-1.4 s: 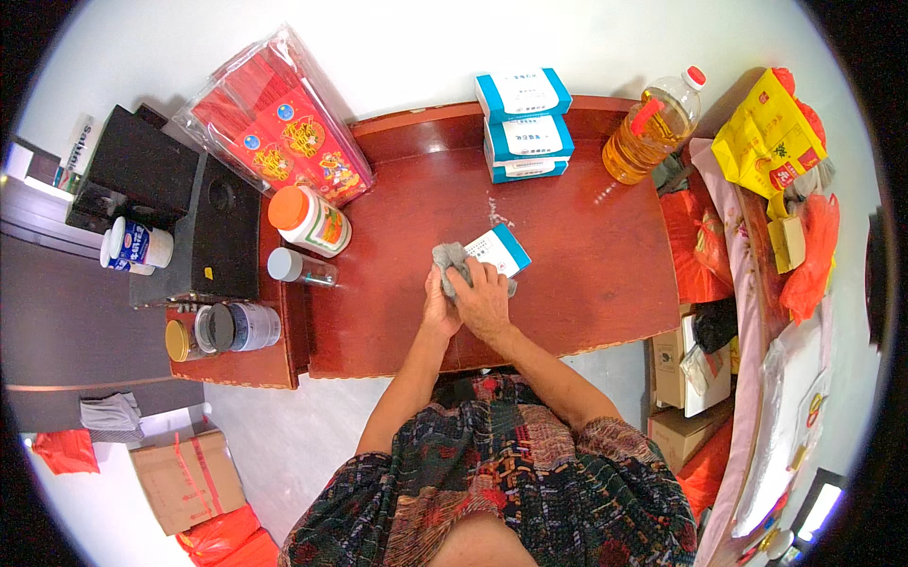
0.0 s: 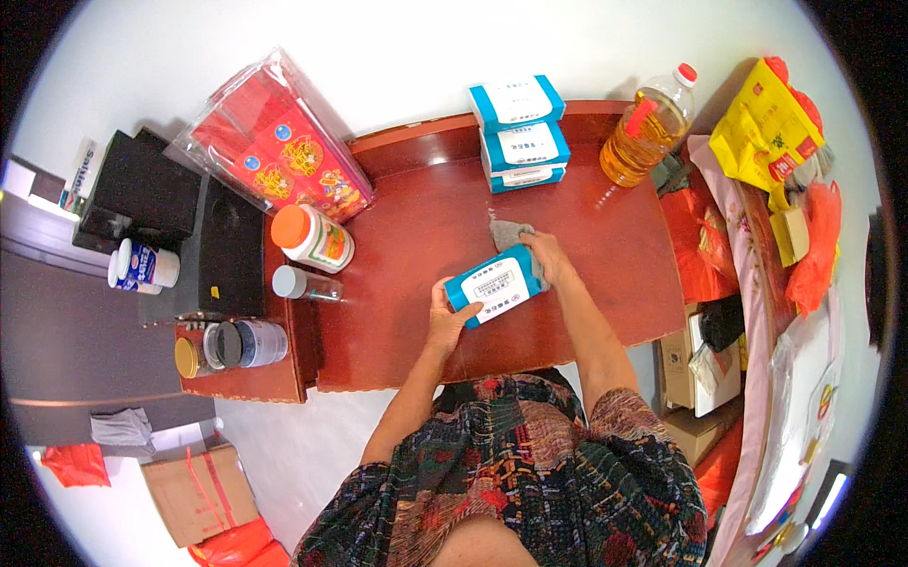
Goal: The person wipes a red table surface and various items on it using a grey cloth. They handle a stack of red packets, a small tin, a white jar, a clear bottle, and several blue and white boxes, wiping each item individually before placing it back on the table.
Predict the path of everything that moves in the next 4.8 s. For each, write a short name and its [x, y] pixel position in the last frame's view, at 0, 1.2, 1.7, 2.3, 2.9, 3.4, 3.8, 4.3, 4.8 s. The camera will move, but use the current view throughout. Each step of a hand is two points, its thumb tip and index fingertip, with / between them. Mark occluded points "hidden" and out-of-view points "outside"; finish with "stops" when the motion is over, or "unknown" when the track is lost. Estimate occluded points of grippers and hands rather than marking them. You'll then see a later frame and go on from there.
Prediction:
grey cloth: [512, 235] [488, 306] [501, 272] [500, 281] [497, 277] [494, 276] [496, 269] [433, 307] [489, 237]
blue and white box: [494, 286] [442, 268] [419, 223] [411, 192] [413, 183] stops
blue and white box: [515, 102] [515, 102] [515, 102] [515, 102] [515, 108] [510, 106] [456, 203] [479, 276] [467, 288]
left hand: [480, 303]/[458, 279] [431, 281]/[421, 282] [390, 226]/[390, 232] [375, 192]/[372, 208] [489, 116]/[453, 132] [496, 117]/[465, 124] [432, 228]/[428, 221] [453, 310]/[446, 295] [456, 306]/[453, 297]
right hand: [521, 236]/[515, 241] [512, 316]/[497, 304] [519, 292]/[510, 272] [518, 302]/[507, 280] [512, 294]/[504, 278] [510, 292]/[503, 277] [514, 287]/[509, 268] [446, 319]/[438, 302] [493, 256]/[491, 242]

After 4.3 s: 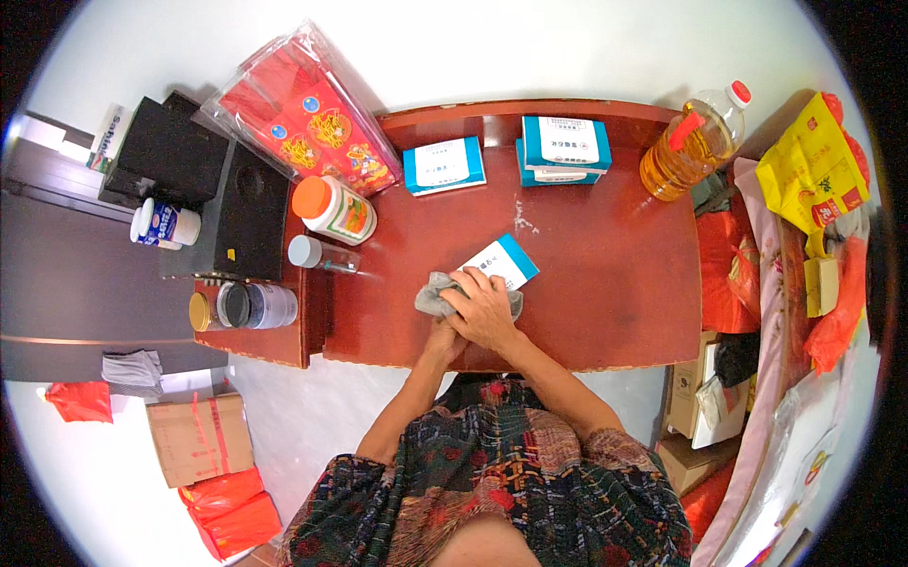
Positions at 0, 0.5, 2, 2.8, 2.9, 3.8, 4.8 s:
grey cloth: [443, 295] [511, 230] [536, 246] [458, 299] [457, 306] [489, 336] [493, 300]
blue and white box: [495, 269] [482, 279] [497, 286] [476, 258] [476, 259] [481, 271] [495, 336]
left hand: [465, 300]/[461, 283] [468, 295]/[468, 285] [492, 305]/[472, 281] [447, 272]/[465, 266] [448, 272]/[468, 266] [460, 281]/[473, 280] [492, 352]/[502, 344]
right hand: [455, 308]/[448, 290] [512, 251]/[512, 237] [534, 231]/[529, 231] [472, 325]/[462, 306] [472, 329]/[461, 310] [509, 349]/[495, 330] [514, 320]/[507, 304]

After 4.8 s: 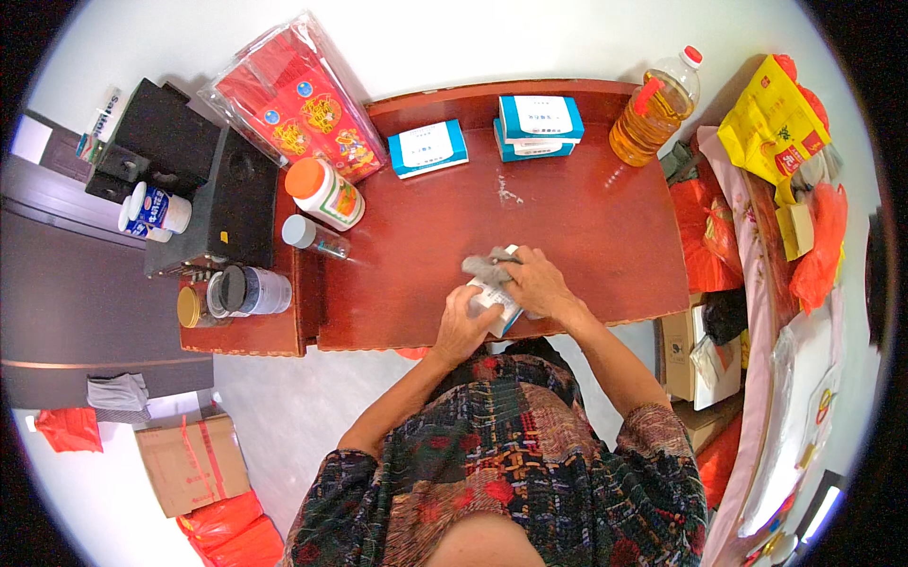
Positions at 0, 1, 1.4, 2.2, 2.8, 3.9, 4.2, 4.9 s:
grey cloth: [488, 266] [559, 281] [499, 205] [492, 178] [574, 150] [523, 206] [506, 218] [556, 248]
blue and white box: [495, 299] [501, 263] [434, 169] [421, 133] stops
blue and white box: [541, 118] [541, 118] [541, 118] [541, 118] [538, 117] [512, 252] [523, 245] [518, 239]
left hand: [493, 318]/[503, 306] [480, 284]/[471, 259] [399, 168]/[394, 175] [397, 143]/[377, 149] [514, 127]/[501, 126] [503, 266]/[482, 247] [501, 264]/[482, 245] [503, 259]/[481, 251]
right hand: [510, 283]/[502, 269] [543, 256]/[535, 253] [497, 189]/[491, 184] [501, 180]/[504, 164] [575, 142]/[581, 130] [521, 215]/[524, 205] [516, 237]/[512, 219] [538, 251]/[545, 257]

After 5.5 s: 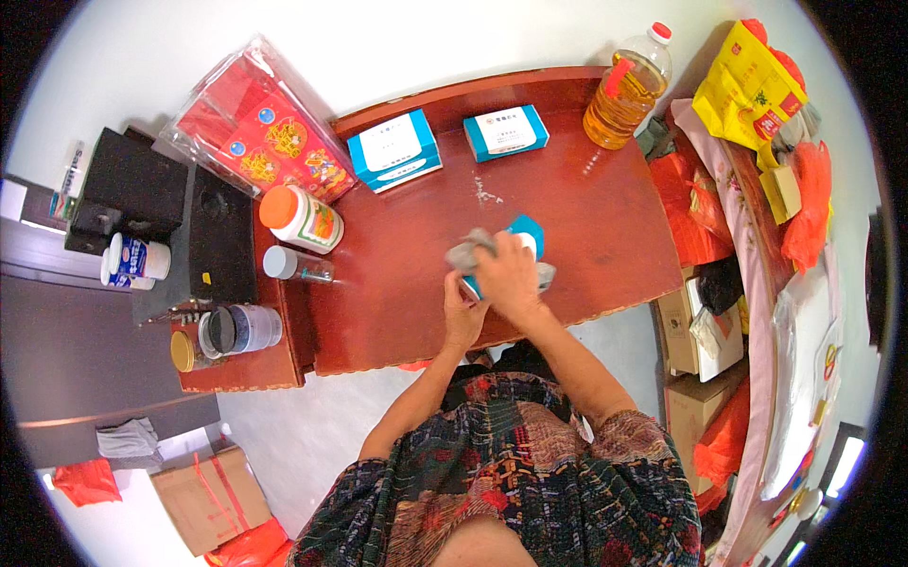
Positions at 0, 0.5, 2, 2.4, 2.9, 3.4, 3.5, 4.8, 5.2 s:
grey cloth: [474, 252] [480, 266] [468, 237] [477, 204] [478, 304] [446, 323] [462, 330] [551, 263] [543, 258]
blue and white box: [508, 255] [513, 267] [439, 258] [470, 271] [417, 266] [439, 254] [438, 256] [375, 140] [374, 140]
left hand: [489, 293]/[470, 270] [504, 301]/[470, 273] [413, 241]/[446, 219] [421, 252]/[463, 240] [378, 261]/[417, 239] [409, 251]/[446, 245] [410, 251]/[440, 245] [364, 139]/[365, 151] [361, 142]/[359, 151]
right hand: [484, 265]/[481, 248] [495, 280]/[492, 262] [480, 257]/[467, 243] [484, 235]/[479, 227] [478, 303]/[471, 301] [479, 331]/[458, 321] [490, 333]/[469, 322] [554, 261]/[552, 253] [547, 255]/[545, 247]

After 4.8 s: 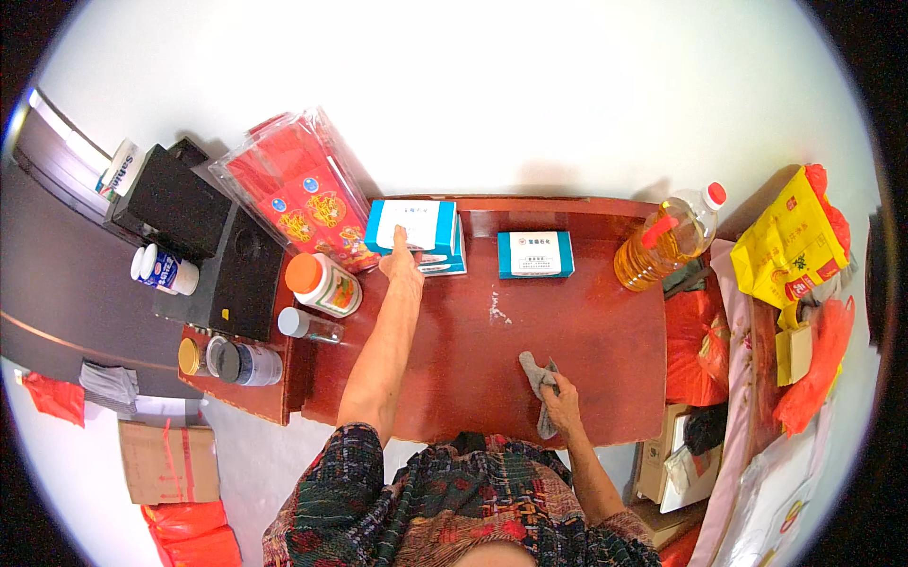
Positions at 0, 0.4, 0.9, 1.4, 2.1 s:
grey cloth: [541, 386] [536, 377] [534, 379] [581, 311] [531, 289]
blue and white box: [535, 254] [535, 254] [535, 254] [535, 254] [545, 306]
left hand: [400, 225]/[400, 234] [397, 225]/[395, 232] [389, 223]/[381, 234] [493, 254]/[473, 262] [528, 327]/[513, 311]
right hand: [543, 385]/[545, 376] [541, 377]/[542, 367] [538, 378]/[539, 367] [585, 306]/[585, 299] [540, 318]/[541, 293]

